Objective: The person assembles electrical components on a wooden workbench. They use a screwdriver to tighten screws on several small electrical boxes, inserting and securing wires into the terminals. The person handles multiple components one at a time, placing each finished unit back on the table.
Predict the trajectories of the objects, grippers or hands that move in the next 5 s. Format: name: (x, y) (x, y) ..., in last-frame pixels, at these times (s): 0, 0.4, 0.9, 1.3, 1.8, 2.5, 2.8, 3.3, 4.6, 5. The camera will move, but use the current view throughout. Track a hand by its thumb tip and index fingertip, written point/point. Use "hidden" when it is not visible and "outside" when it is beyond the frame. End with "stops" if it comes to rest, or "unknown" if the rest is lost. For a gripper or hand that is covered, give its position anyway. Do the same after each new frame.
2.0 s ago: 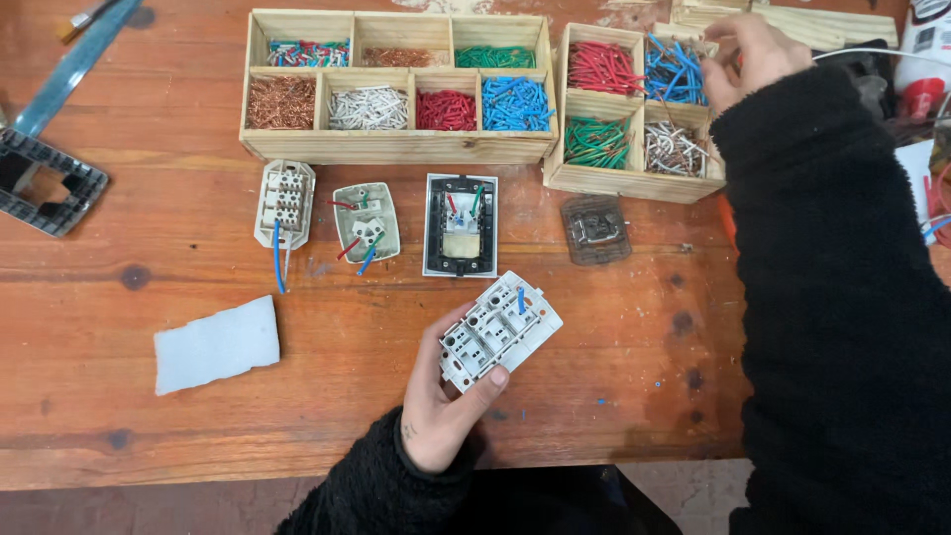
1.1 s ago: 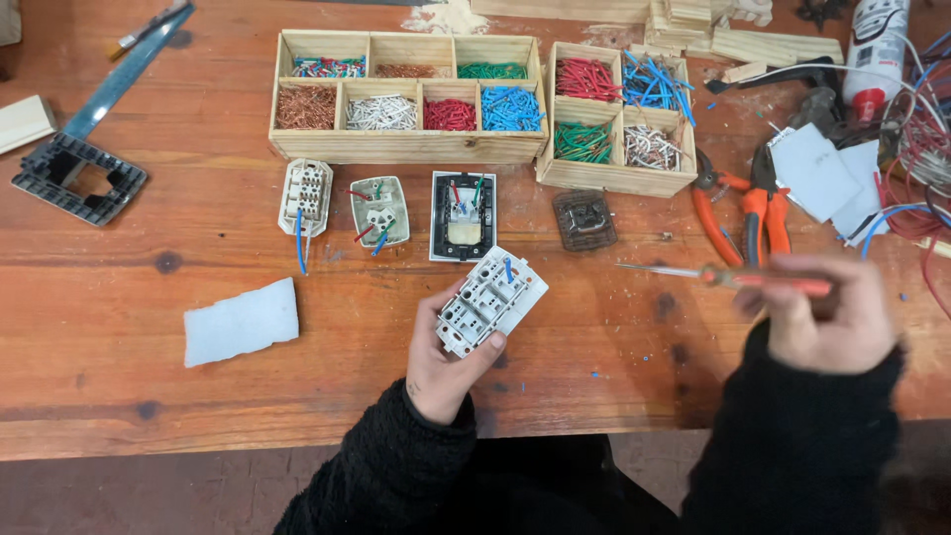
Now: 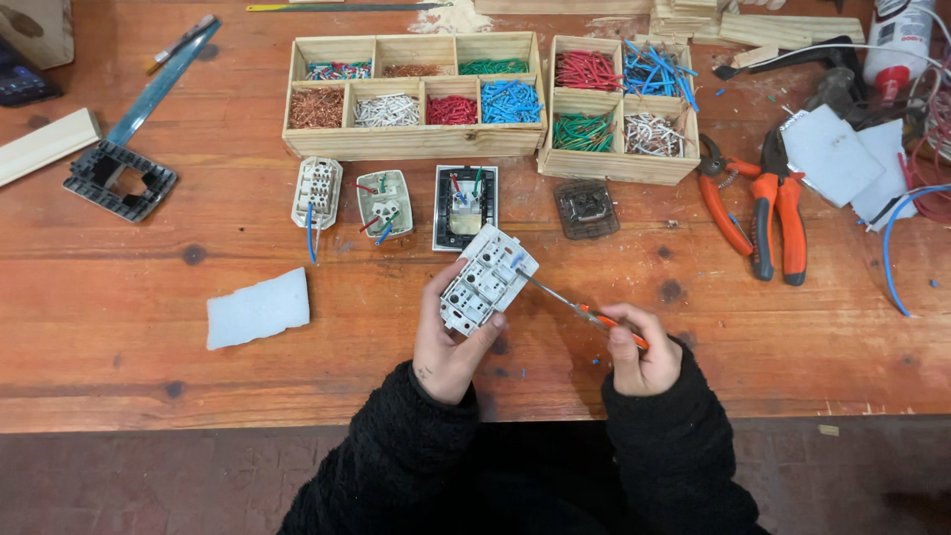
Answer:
short blue wire piece: (517, 262) (512, 258) (510, 254) (510, 253) (512, 254) (520, 260) (517, 263) (517, 262) (662, 104) (648, 63)
left hand: (501, 316)/(459, 264) (497, 313)/(458, 264) (496, 314)/(462, 261) (499, 311)/(463, 259) (502, 317)/(466, 265) (506, 322)/(472, 267) (507, 324)/(472, 270) (505, 325)/(470, 268) (509, 326)/(483, 272) (508, 324)/(483, 270)
right hand: (615, 324)/(609, 311) (609, 326)/(594, 314) (593, 326)/(586, 314) (595, 323)/(588, 322) (604, 325)/(601, 323) (633, 327)/(634, 319) (635, 333)/(638, 322) (622, 336)/(635, 332) (668, 108)/(682, 104) (658, 65)/(664, 62)

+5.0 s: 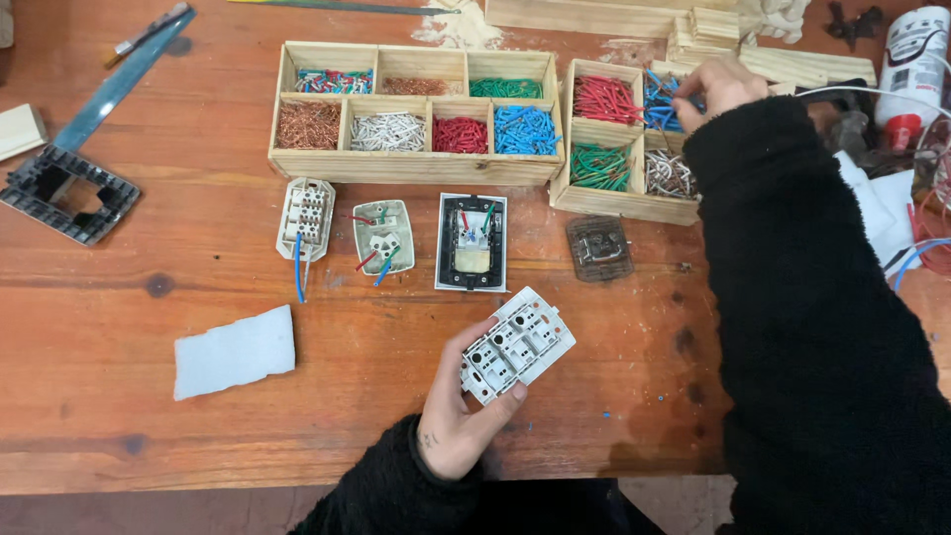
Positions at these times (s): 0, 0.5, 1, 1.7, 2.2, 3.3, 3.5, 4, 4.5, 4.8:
white triple socket module: (516, 346) (515, 361) (521, 366) (503, 341) (496, 339) (489, 332) stops
orange-handled screwdriver: hidden hidden hidden (678, 375) (562, 387) (548, 386) (549, 379) (547, 368) (565, 382) (566, 394)
left hand: (521, 391)/(493, 323) (531, 403)/(503, 337) (539, 402)/(507, 332) (510, 390)/(479, 326) (504, 387)/(466, 327) (501, 375)/(461, 317) (502, 373)/(456, 312) (496, 369)/(451, 313) (506, 373)/(460, 312) (500, 374)/(458, 316)
right hand: (677, 101)/(685, 98) (544, 361)/(536, 340) (533, 361)/(541, 355) (732, 416)/(748, 396) (600, 415)/(585, 390) (580, 412)/(576, 384) (564, 398)/(563, 391) (594, 390)/(583, 370) (604, 396)/(613, 391) (619, 425)/(619, 412)

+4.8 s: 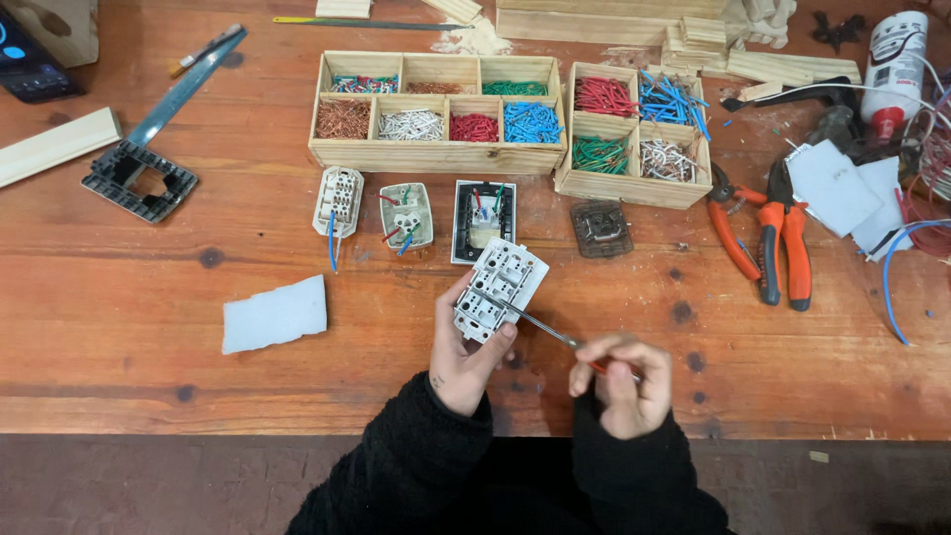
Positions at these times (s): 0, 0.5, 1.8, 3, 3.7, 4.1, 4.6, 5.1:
orange-handled screwdriver: (571, 343) (579, 329) (566, 315) (574, 321) stops
right hand: (619, 368)/(618, 358) (629, 354)/(630, 345) (589, 333)/(591, 321) (635, 353)/(609, 330) (637, 341)/(619, 322) (635, 344)/(619, 329) (602, 342)/(606, 332) (620, 356)/(619, 320)

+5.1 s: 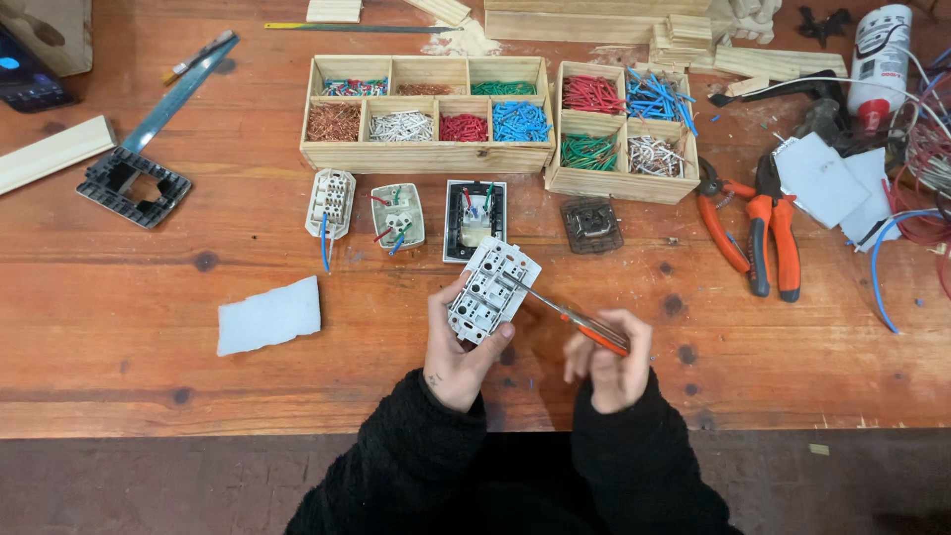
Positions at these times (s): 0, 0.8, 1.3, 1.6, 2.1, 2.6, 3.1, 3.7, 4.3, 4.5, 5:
white triple socket module: (492, 291) (492, 290) (479, 283) (486, 284) (490, 287) (484, 284) (473, 279) (514, 301) (525, 301) (528, 307) (537, 316)
orange-handled screwdriver: (566, 314) (565, 311) (551, 338) (549, 333) (551, 328) (545, 324) (553, 331) (597, 325) (645, 311) (673, 299) (716, 150)
short white wire piece: hidden hidden hidden hidden hidden hidden hidden (538, 305) (604, 284) (636, 269) (680, 141)
left hand: (506, 324)/(463, 274) (508, 323)/(463, 271) (494, 315)/(449, 269) (502, 317)/(456, 266) (504, 320)/(457, 265) (498, 315)/(453, 265) (487, 312)/(441, 266) (508, 339)/(508, 293) (532, 332)/(512, 283) (536, 338)/(516, 286) (545, 356)/(525, 299)
right hand: (610, 349)/(609, 315) (615, 347)/(614, 311) (569, 349)/(564, 327) (572, 343)/(562, 325) (569, 350)/(592, 315) (571, 342)/(579, 327) (592, 351)/(587, 332) (551, 313)/(543, 303) (608, 283)/(607, 277) (634, 268)/(637, 259) (691, 141)/(691, 130)

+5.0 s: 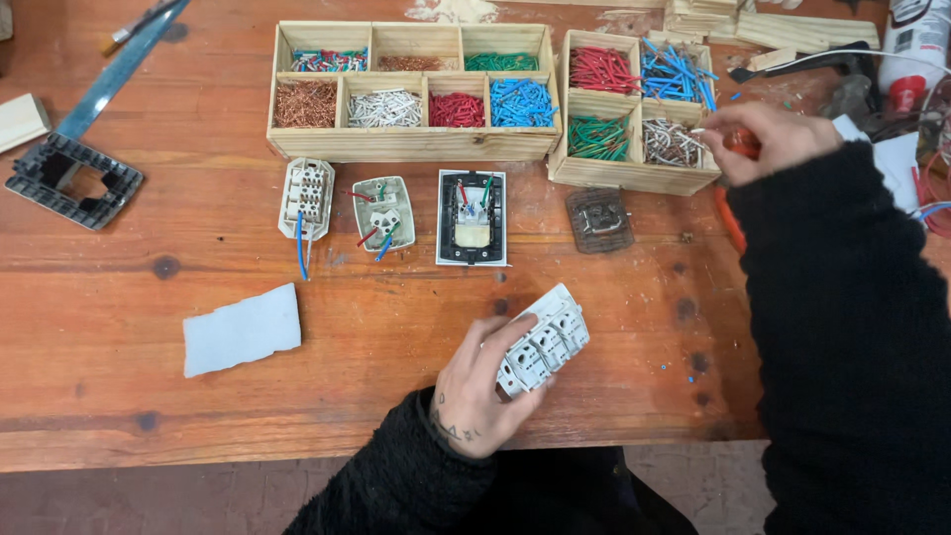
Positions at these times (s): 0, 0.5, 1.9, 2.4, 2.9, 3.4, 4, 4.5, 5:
white triple socket module: (541, 340) (547, 347) (512, 303) (533, 295) (541, 242) (536, 224) stops
orange-handled screwdriver: (739, 144) (691, 130) (705, 290) (705, 290) (705, 290) (705, 290) (705, 290) (717, 303) (690, 312)
black and white switch plate with wires: (471, 218) (471, 218) (471, 218) (471, 218) (471, 218) (471, 218) (472, 225) (481, 292) (488, 288)
left hand: (548, 382)/(526, 319) (552, 385)/(534, 324) (517, 356)/(487, 293) (554, 412)/(511, 301) (523, 373)/(516, 329) (507, 353)/(508, 329) (476, 275)/(474, 248) (505, 325)/(454, 321) (494, 325)/(461, 283)
right hand: (709, 131)/(710, 119) (669, 133)/(673, 126) (517, 369)/(530, 332) (546, 334)/(554, 317) (548, 258)/(555, 251) (578, 279)/(582, 273) (664, 328)/(673, 325) (674, 319)/(710, 306) (698, 337)/(717, 317)

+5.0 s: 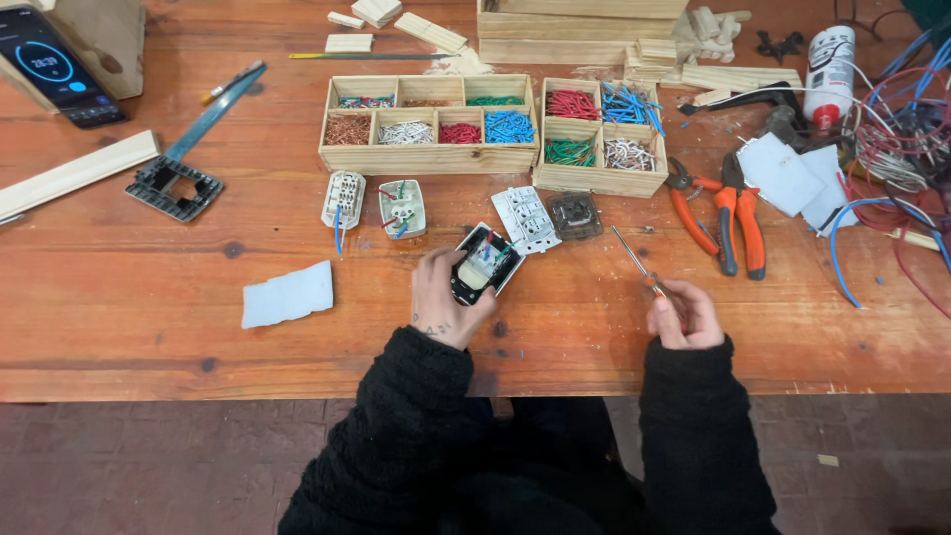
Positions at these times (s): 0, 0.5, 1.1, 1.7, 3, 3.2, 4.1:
orange-handled screwdriver: (649, 279) (579, 287) (575, 273) (561, 294) stops
left hand: (489, 291)/(462, 255) (479, 284)/(447, 243) (474, 279)/(437, 240) (478, 284)/(443, 244) (498, 294)/(471, 253) stops
right hand: (656, 298)/(670, 280) (599, 296)/(594, 278) (579, 280)/(581, 270) (584, 297)/(577, 288) (598, 291)/(598, 283) stops

